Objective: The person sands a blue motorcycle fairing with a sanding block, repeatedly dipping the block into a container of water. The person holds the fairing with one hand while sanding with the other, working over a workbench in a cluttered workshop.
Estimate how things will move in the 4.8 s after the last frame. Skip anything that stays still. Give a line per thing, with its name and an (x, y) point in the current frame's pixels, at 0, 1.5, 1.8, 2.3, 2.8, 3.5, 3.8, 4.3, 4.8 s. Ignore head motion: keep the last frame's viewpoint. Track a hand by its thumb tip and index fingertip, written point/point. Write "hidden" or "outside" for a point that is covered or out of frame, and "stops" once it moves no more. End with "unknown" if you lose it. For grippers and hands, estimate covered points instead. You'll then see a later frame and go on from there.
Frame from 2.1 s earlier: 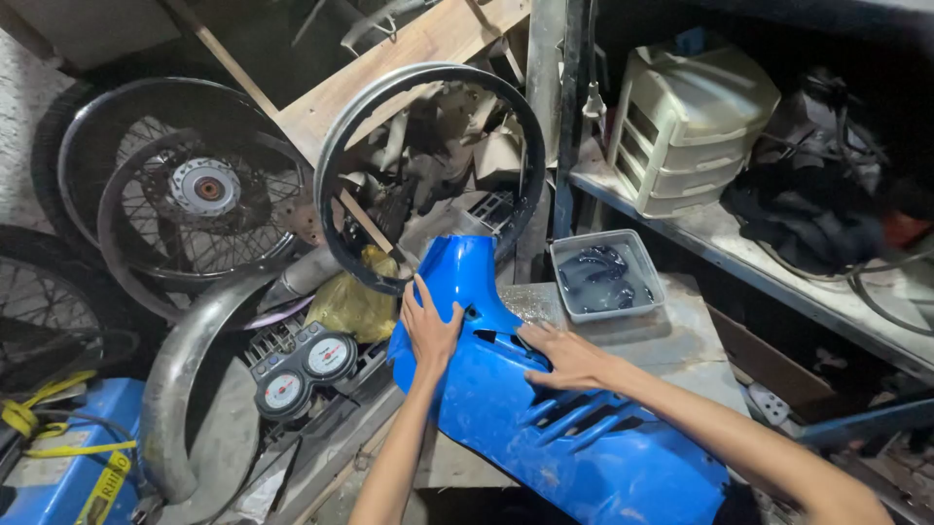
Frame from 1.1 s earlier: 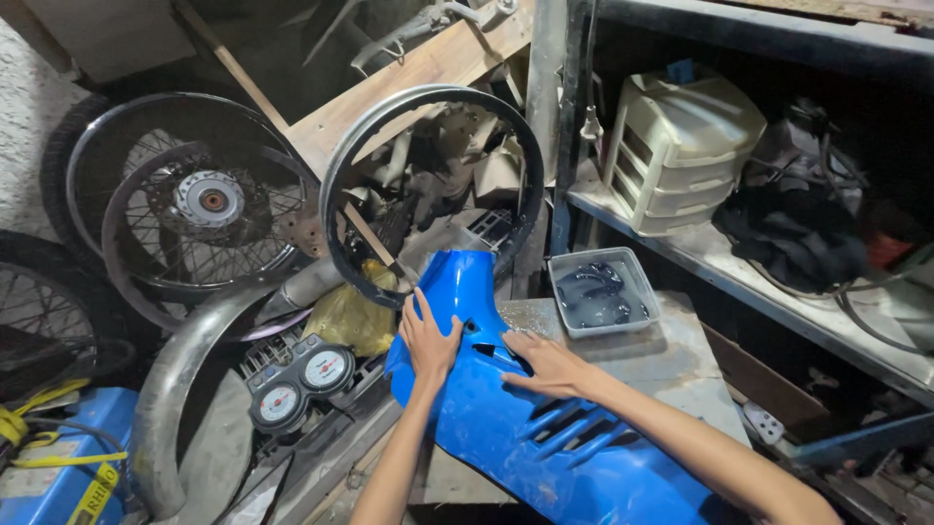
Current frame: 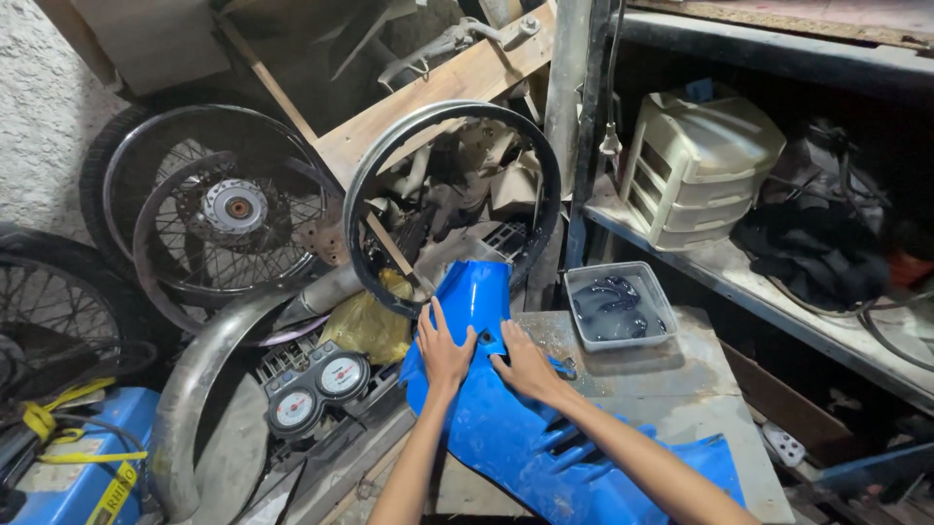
right hand: (494, 358)/(504, 323) (519, 370)/(514, 352) (496, 350)/(483, 323) (526, 382)/(517, 355) (480, 336)/(480, 302) (498, 376)/(504, 340) (521, 393)/(523, 359) (491, 365)/(498, 331) (525, 387)/(522, 354)

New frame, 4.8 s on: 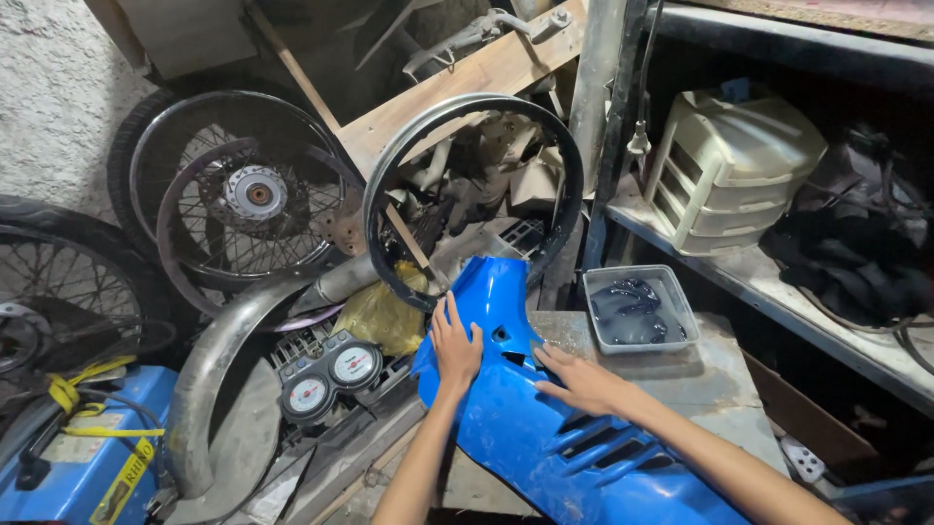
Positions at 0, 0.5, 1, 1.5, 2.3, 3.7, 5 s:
grey sanding pad: (543, 354) (540, 356) (537, 357) hidden hidden (523, 344) hidden
right hand: (539, 384)/(538, 351) (491, 344)/(507, 308) (535, 394)/(532, 357) (488, 343)/(504, 300) (504, 372)/(521, 330) (513, 381)/(513, 343) (513, 374)/(524, 345)

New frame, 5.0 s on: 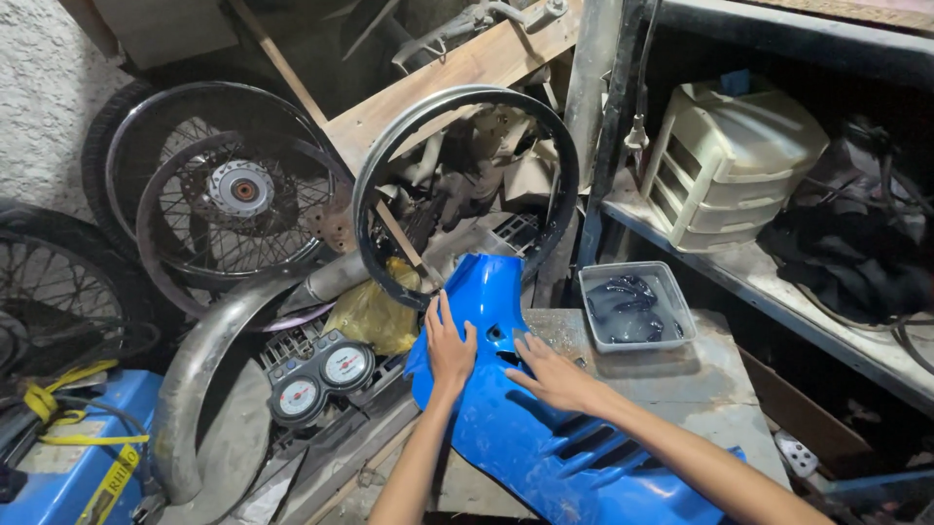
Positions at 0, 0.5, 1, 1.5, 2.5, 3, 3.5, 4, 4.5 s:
grey sanding pad: hidden (508, 327) hidden hidden (532, 346) hidden hidden hidden (532, 346)
right hand: (508, 373)/(518, 342) (497, 359)/(501, 323) (512, 371)/(516, 337) (516, 380)/(519, 339) (522, 387)/(524, 343) (494, 357)/(504, 316) (505, 369)/(516, 324) (500, 365)/(507, 322) (525, 380)/(524, 344)

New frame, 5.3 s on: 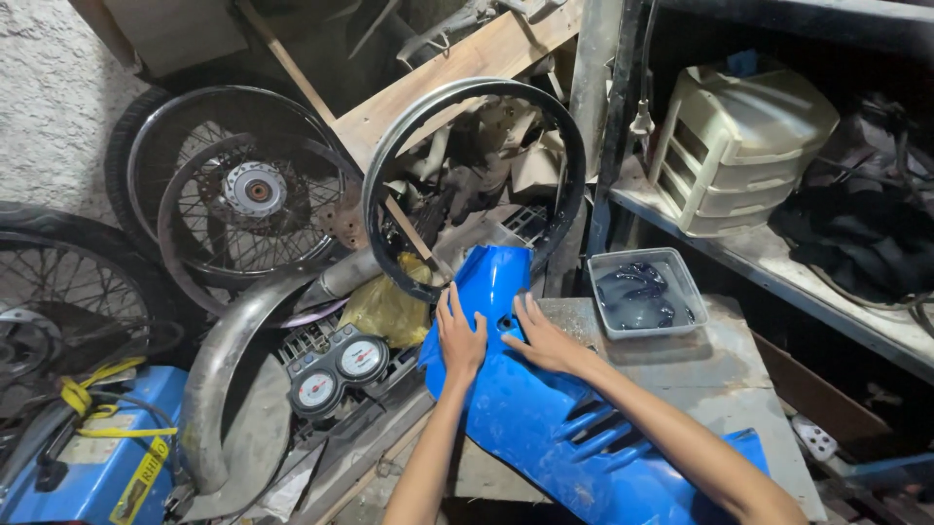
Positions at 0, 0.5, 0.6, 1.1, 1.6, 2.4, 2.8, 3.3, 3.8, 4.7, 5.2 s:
grey sanding pad: (544, 336) (544, 334) (535, 326) (520, 322) (518, 347) stops
left hand: (474, 318)/(452, 283) (473, 317)/(451, 283) (473, 316)/(451, 282) (474, 317)/(452, 283) (487, 321)/(479, 286) (497, 316)/(497, 299) (496, 315)/(497, 297) (495, 314)/(496, 297) (495, 314)/(496, 297) (495, 335)/(493, 301) (511, 310)/(507, 276)
right hand: (505, 338)/(518, 298) (534, 369)/(538, 334) (518, 360)/(529, 323) (514, 355)/(515, 322) (539, 335)/(533, 324) (543, 336)/(538, 331) (543, 339)/(536, 332) (541, 340)/(533, 322) stops

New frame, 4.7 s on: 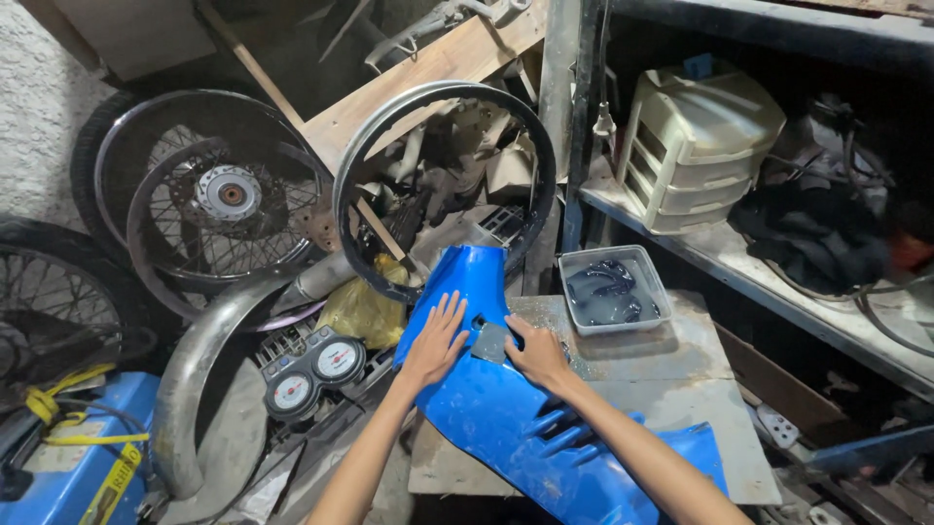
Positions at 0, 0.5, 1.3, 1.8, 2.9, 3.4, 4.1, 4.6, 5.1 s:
left hand: (468, 333)/(467, 299) (484, 308)/(480, 274) (463, 332)/(462, 299) (484, 302)/(472, 267) (479, 319)/(479, 293) (482, 325)/(490, 326) (492, 335)/(490, 330) (489, 336)/(493, 320) (480, 322)/(477, 302)
right hand: (509, 339)/(505, 320) (510, 339)/(506, 320) (513, 337)/(508, 319) (516, 341)/(516, 319) (516, 338)/(510, 324) (486, 360)/(483, 344) (487, 363)/(491, 348) (500, 346)/(499, 322) (508, 334)/(512, 331)

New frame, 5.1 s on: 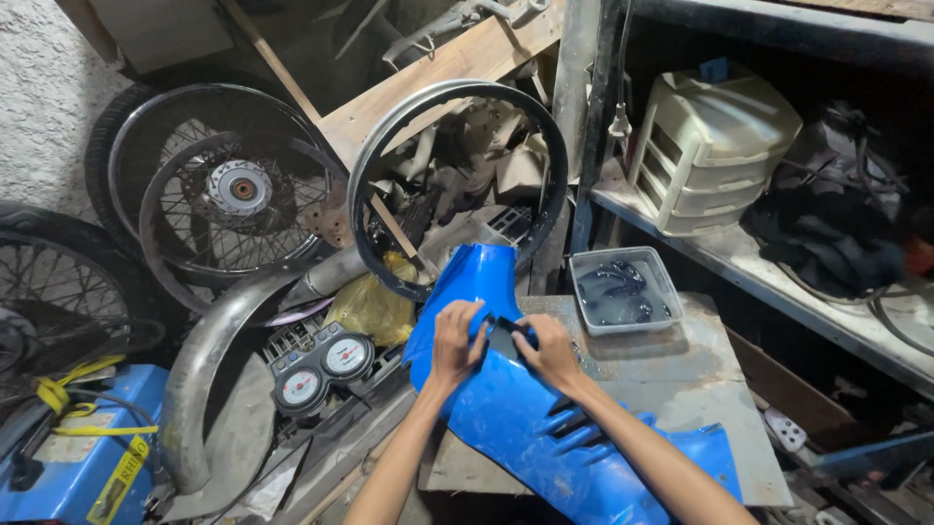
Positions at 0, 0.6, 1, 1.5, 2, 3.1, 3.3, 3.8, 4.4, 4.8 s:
grey sanding pad: (504, 341) (521, 347) (502, 328) (599, 293) (605, 287) (605, 305) (607, 309) (519, 323) (502, 315) (508, 331)
left hand: (487, 321)/(484, 300) (471, 319)/(447, 290) (464, 318)/(451, 295) (486, 328)/(490, 307) (478, 324)/(485, 311) (499, 349)/(511, 334) (498, 341)/(501, 321) (461, 317)/(446, 285) (459, 317)/(445, 288) (464, 321)/(443, 293)
right hand: (514, 332)/(518, 329) (532, 365)/(521, 339) (506, 347)/(499, 319) (612, 279)/(612, 280) (607, 289)/(617, 279) (594, 319)/(604, 302) (611, 322)/(611, 308) (532, 333)/(522, 313) (500, 339)/(489, 314) (507, 367)/(500, 334)

